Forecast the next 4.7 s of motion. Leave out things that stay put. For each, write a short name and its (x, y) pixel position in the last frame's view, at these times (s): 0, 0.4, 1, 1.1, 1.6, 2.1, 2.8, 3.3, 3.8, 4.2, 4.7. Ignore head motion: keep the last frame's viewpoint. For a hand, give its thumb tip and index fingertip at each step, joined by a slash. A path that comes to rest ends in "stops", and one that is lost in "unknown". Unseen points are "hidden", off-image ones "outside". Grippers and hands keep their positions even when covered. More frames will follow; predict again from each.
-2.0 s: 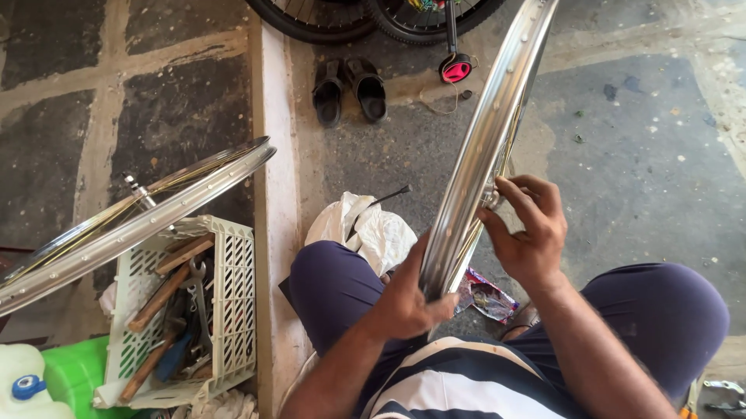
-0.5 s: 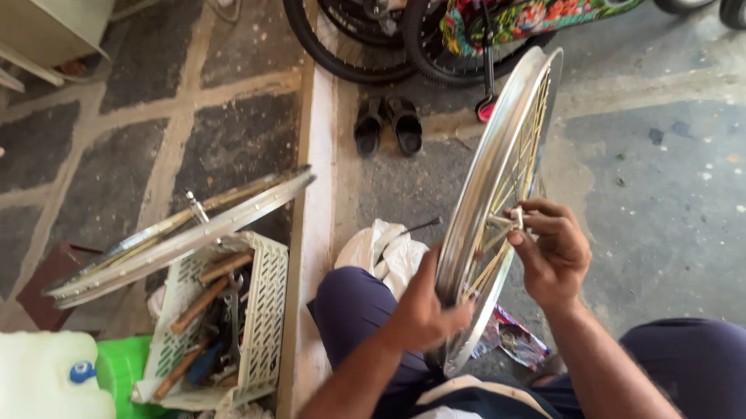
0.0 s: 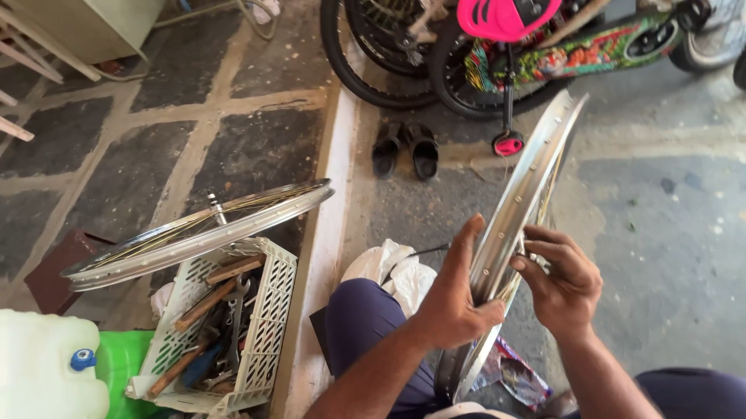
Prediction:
silver spoked bicycle wheel without tire: (508, 239) (510, 245) (503, 259) (506, 261) (521, 253) (534, 232) (556, 232) (545, 232) (522, 234) (532, 237) (531, 236)
left hand: (496, 305)/(470, 218) (506, 309)/(473, 219) (496, 255)/(514, 249) (491, 240)/(518, 249) (517, 247)/(528, 253) (487, 328)/(503, 250) (519, 327)/(517, 238) (519, 317)/(512, 231) (502, 320)/(487, 231) (505, 325)/(489, 235) (505, 324)/(483, 237)
right hand: (510, 263)/(520, 247) (527, 248)/(514, 227) (507, 280)/(510, 241) (514, 279)/(510, 239) (524, 273)/(514, 234) (528, 242)/(541, 218) (556, 224)/(580, 206) (565, 250)/(578, 241) (535, 242)/(523, 224) (526, 258)/(515, 226) (548, 254)/(545, 235)

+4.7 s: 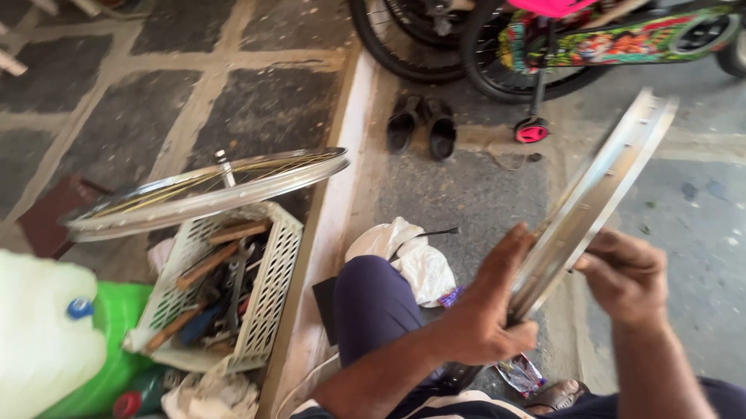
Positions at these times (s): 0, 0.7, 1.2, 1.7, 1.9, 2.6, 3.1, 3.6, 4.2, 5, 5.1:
silver spoked bicycle wheel without tire: (565, 239) (581, 250) (582, 257) (605, 248) (620, 250) (601, 243) (583, 241) (572, 250) (576, 252) (572, 240) (570, 240)
left hand: (529, 328)/(518, 235) (534, 360)/(540, 272) (546, 355)/(561, 259) (558, 347)/(571, 253) (564, 346)/(577, 252) (569, 333)/(577, 228) (553, 322)/(541, 220) (551, 235)/(572, 246) (533, 255)/(555, 233) (545, 329)/(544, 232) (544, 328)/(541, 230)
right hand: (578, 259)/(578, 239) (582, 261)/(608, 264) (602, 261)/(624, 259) (624, 253)/(643, 251) (621, 251)/(646, 243) (605, 252)/(602, 236) (585, 242)/(575, 213) (572, 271)/(579, 234) (564, 250)/(585, 248) (584, 255)/(583, 239) (580, 257)/(563, 243)

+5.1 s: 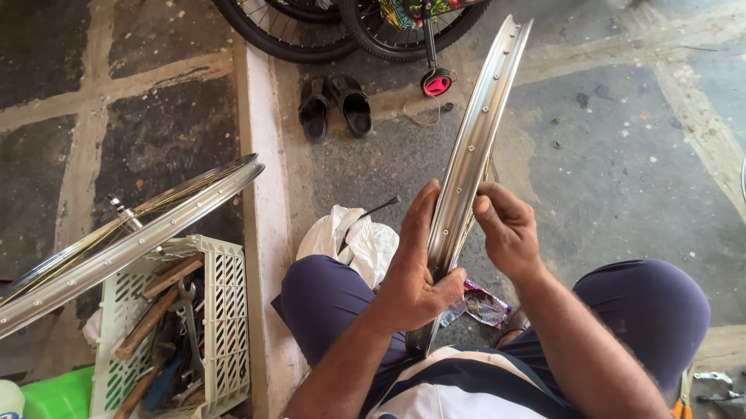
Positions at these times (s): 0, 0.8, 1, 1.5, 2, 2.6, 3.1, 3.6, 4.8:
silver spoked bicycle wheel without tire: (463, 186) (486, 185) (474, 190) (466, 199) (468, 199) (474, 207) (468, 204) (468, 201) (451, 192)
left hand: (458, 277)/(428, 187) (443, 204)/(460, 193) (448, 185)/(469, 181) (457, 194)/(476, 188) (459, 202)/(479, 205) (464, 217)/(477, 208) (423, 196)/(484, 201) (408, 212)/(462, 207) (452, 266)/(413, 178)
right hand: (479, 198)/(463, 190) (476, 197)/(495, 188) (481, 212)/(483, 184) (459, 200)/(482, 202) (463, 233)/(449, 189) (469, 221)/(477, 201) (469, 234)/(458, 199) (464, 201)/(481, 205) (449, 211)/(432, 206)

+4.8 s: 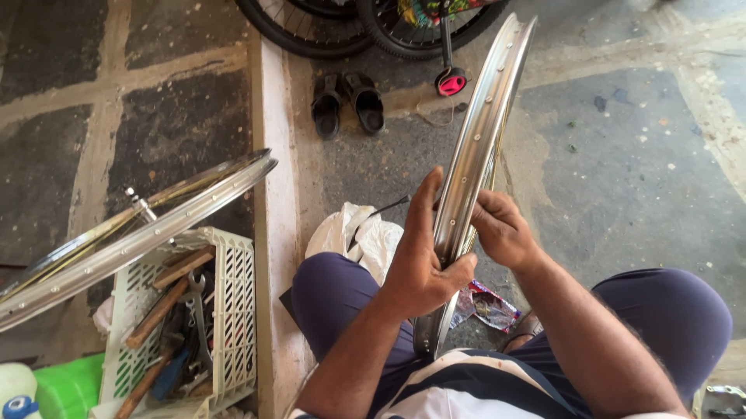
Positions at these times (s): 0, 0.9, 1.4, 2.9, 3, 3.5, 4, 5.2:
silver spoked bicycle wheel without tire: (467, 186) (461, 189) (470, 188) (471, 187) (464, 185) (488, 182) (490, 187) (498, 180)
left hand: (467, 260)/(431, 170) (460, 265)/(437, 181) (465, 285)/(440, 199) (449, 211)/(470, 198) (446, 206)/(465, 195) (454, 204)/(472, 199) (470, 201)/(483, 217) (476, 293)/(468, 224)
right hand: (465, 206)/(447, 201) (460, 240)/(462, 216) (474, 210)/(470, 193) (452, 210)/(472, 200) (464, 225)/(461, 181) (468, 204)/(492, 211) (478, 240)/(471, 189) (515, 200)/(521, 185)

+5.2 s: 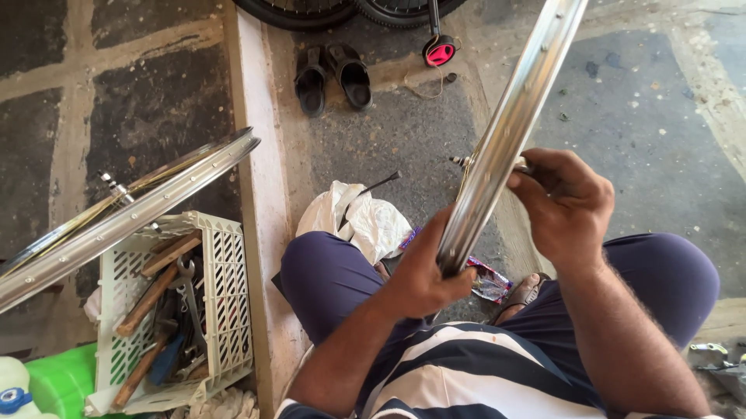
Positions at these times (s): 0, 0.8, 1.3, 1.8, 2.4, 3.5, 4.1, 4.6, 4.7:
silver spoked bicycle wheel without tire: (494, 157) (497, 167) (491, 158) (486, 161) (490, 166) (478, 161) (480, 167) (497, 161) (501, 163)
left hand: (472, 274)/(464, 203) (486, 259)/(451, 161) (478, 284)/(450, 196) (471, 271)/(454, 178) (475, 277)/(439, 182) (457, 284)/(422, 195) (464, 280)/(423, 190) (467, 294)/(455, 228) (468, 295)/(455, 228)
right hand: (512, 177)/(519, 162) (501, 187)/(475, 171) (488, 178)/(482, 165) (497, 200)/(498, 180) (500, 213)/(474, 174) (450, 196)/(473, 201) (475, 203)/(482, 187) (507, 172)/(506, 162) (515, 170)/(512, 160)

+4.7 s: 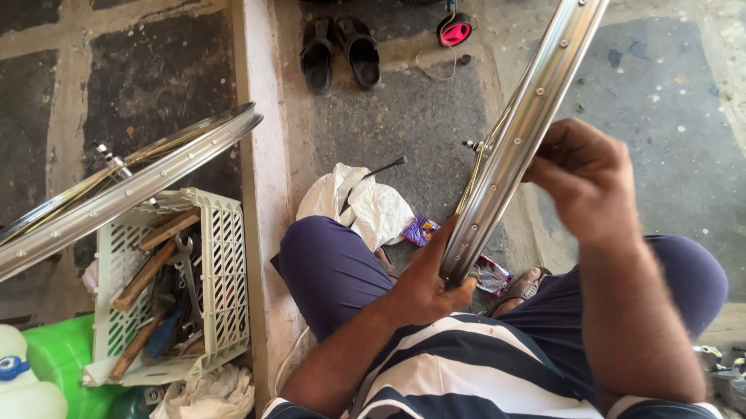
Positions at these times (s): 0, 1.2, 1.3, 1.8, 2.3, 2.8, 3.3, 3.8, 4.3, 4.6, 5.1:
silver spoked bicycle wheel without tire: (513, 148) (505, 158) (503, 159) (510, 159) (507, 153) (509, 148) (512, 141) (511, 146) (507, 142) (501, 149) (502, 141)
left hand: (471, 285)/(460, 214) (469, 279)/(460, 190) (470, 280)/(459, 190) (438, 201)/(458, 163) (485, 141)/(508, 163) (420, 218)/(458, 175) (485, 253)/(475, 164) (490, 250)/(457, 150) (487, 256)/(450, 157) (460, 297)/(449, 223) (484, 254)/(464, 170)
right hand: (528, 155)/(525, 144) (522, 152)/(494, 138) (513, 160)/(491, 137) (486, 165)/(501, 152) (491, 191)/(490, 142) (496, 168)/(509, 154) (533, 168)/(531, 145) (517, 164)/(492, 156) (478, 174)/(486, 155) (514, 147)/(505, 136) (512, 190)/(519, 169)

